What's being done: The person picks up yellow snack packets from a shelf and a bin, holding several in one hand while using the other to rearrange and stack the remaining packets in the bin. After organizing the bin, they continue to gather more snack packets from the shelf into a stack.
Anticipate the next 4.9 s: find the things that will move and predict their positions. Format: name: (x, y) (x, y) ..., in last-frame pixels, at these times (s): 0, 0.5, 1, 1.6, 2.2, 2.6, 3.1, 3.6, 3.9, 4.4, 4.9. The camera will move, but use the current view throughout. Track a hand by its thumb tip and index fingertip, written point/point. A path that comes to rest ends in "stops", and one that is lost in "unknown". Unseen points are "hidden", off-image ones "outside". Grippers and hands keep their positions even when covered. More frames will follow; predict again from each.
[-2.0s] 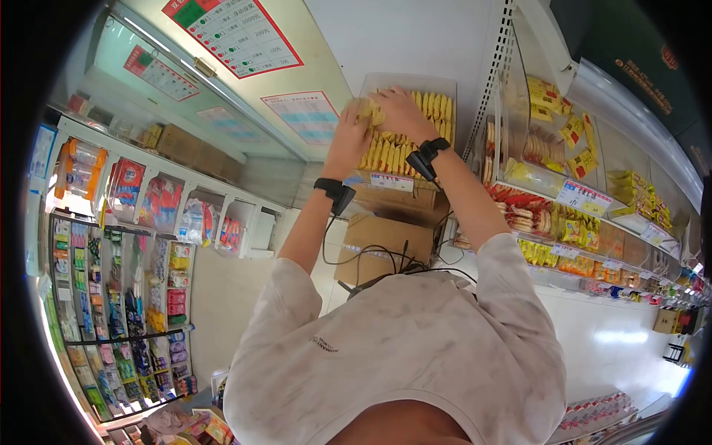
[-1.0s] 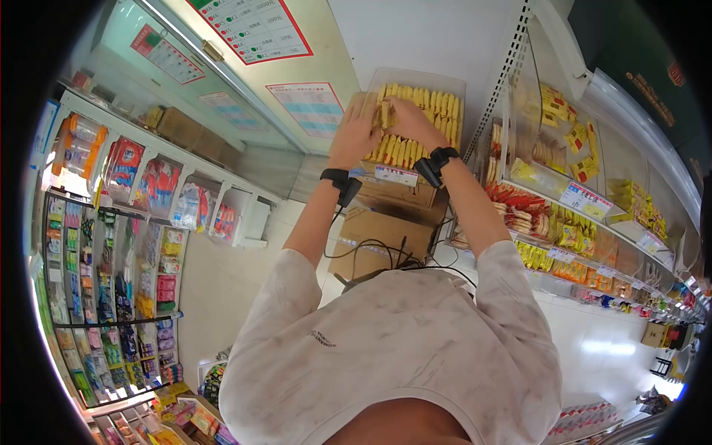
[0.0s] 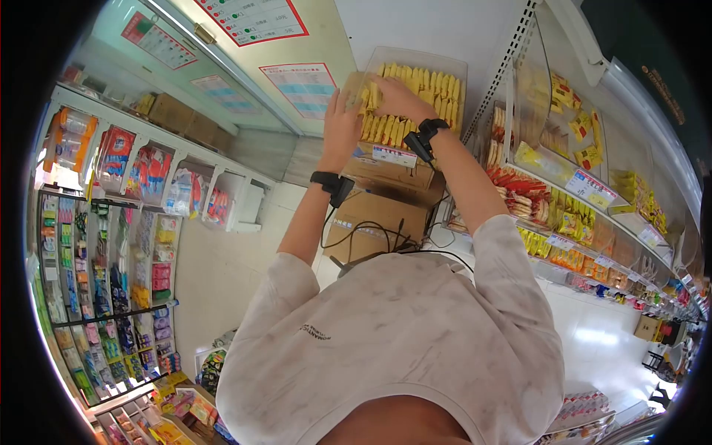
yellow snack packet: (370, 96) (375, 96) (392, 95) (391, 103) (391, 100) (394, 103) (395, 103) (398, 104) (417, 104) (403, 100) (402, 102)
left hand: (360, 116)/(361, 100) (364, 109)/(362, 95) (376, 116)/(382, 98) (361, 107)/(381, 96) (377, 118)/(381, 93) (382, 121)/(387, 95) (387, 116)/(384, 95) (389, 118)/(390, 96) (392, 116)/(392, 95) (383, 115)/(391, 94) (370, 118)/(368, 96)
right hand: (376, 113)/(370, 76) (372, 116)/(373, 76) (392, 113)/(394, 71) (399, 119)/(395, 86) (388, 119)/(390, 84) (393, 121)/(400, 77) (399, 113)/(397, 90) (392, 114)/(399, 88) (416, 117)/(426, 110) (398, 107)/(411, 97) (394, 115)/(405, 97)

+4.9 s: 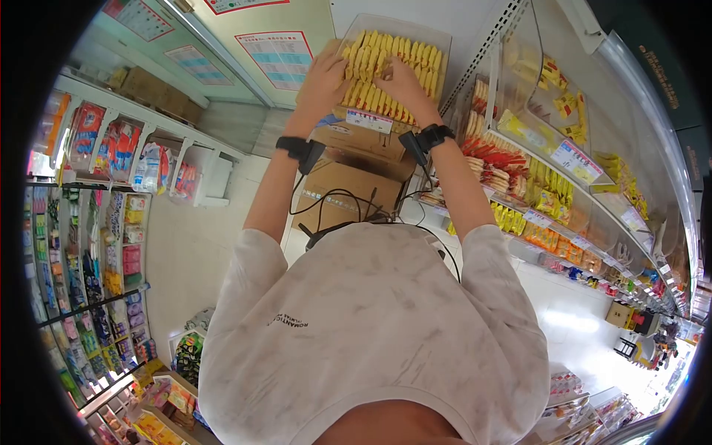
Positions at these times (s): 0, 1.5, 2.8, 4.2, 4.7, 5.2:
stack of yellow snack packets: hidden hidden (416, 145) (398, 146) (416, 162) (393, 138)
yellow snack packet: hidden hidden (559, 74) (527, 189) (461, 168) (409, 152)
left hand: (346, 81)/(347, 58) (342, 178)/(350, 165) (423, 137)/(433, 111) (394, 129)/(415, 104) (433, 137)/(430, 124) (372, 125)/(396, 108)
right hand: (372, 78)/(384, 63) (592, 120)/(588, 120) (560, 101)/(562, 70) (500, 208)/(510, 167) (453, 187)/(449, 174) (411, 173)/(436, 129)

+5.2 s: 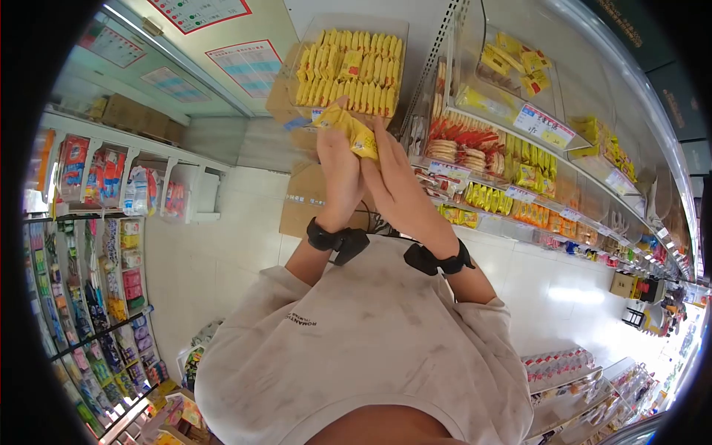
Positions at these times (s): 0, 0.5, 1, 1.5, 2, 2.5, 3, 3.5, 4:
stack of yellow snack packets: (345, 129) (336, 127) (344, 131) (369, 146) (359, 151) (359, 147) (357, 146) stops
small bunch of yellow snack packets: hidden hidden (541, 56) (497, 53) (500, 57) (503, 59) (496, 47) (489, 59) (492, 63)
left hand: (322, 120)/(347, 100) (360, 117)/(337, 89) (366, 125)/(346, 100) (382, 134)/(382, 120) (373, 138)/(369, 123) (370, 133)/(368, 120) (366, 131)/(365, 117) (366, 127)/(365, 114) (361, 126)/(363, 114)
right hand: (367, 161)/(386, 113) (382, 155)/(373, 140) (488, 154)/(474, 126) (507, 59)/(506, 51) (507, 68)/(505, 44) (508, 68)/(506, 54) (501, 45)/(499, 38) (487, 45)/(491, 39) (487, 72)/(501, 56)

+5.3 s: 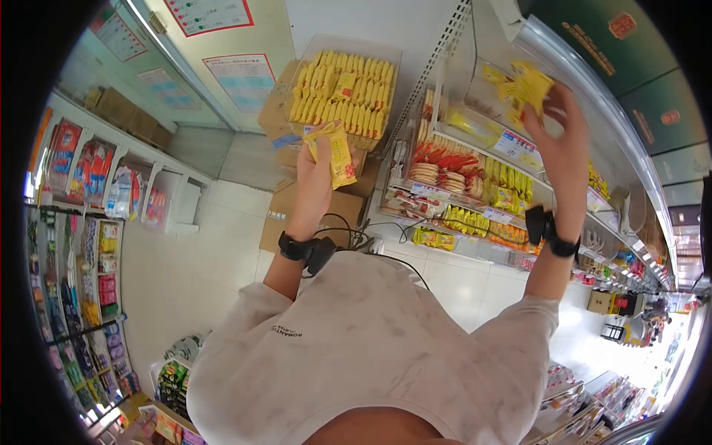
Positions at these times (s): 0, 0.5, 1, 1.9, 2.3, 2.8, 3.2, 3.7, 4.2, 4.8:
stack of yellow snack packets: (332, 152) (368, 158) (355, 159) (354, 154) (353, 155) (351, 163) (353, 172) (339, 168) (344, 164) (347, 157)
small bunch of yellow snack packets: (527, 89) (400, 157) (379, 155) hidden hidden hidden hidden hidden hidden hidden
yellow snack packet: hidden hidden hidden hidden (476, 62) (476, 62) (461, 60) (480, 67) (493, 51) (514, 80)
left hand: (319, 135)/(337, 126) (359, 142)/(370, 129) (354, 145)/(360, 132) (363, 152)/(349, 124) (359, 151)/(350, 125) (357, 156)/(346, 128) (358, 167)/(346, 138) (342, 161)/(329, 133) (348, 157)/(337, 130) (357, 152)/(345, 127)
right hand: (527, 109)/(544, 81) (408, 175)/(410, 152) (392, 167)/(394, 144) (383, 166)/(390, 150) (381, 173)/(389, 156) (504, 90)/(496, 72) (470, 62)/(467, 62) (477, 63)/(476, 65) (501, 65)/(496, 62) (525, 78)/(508, 67)

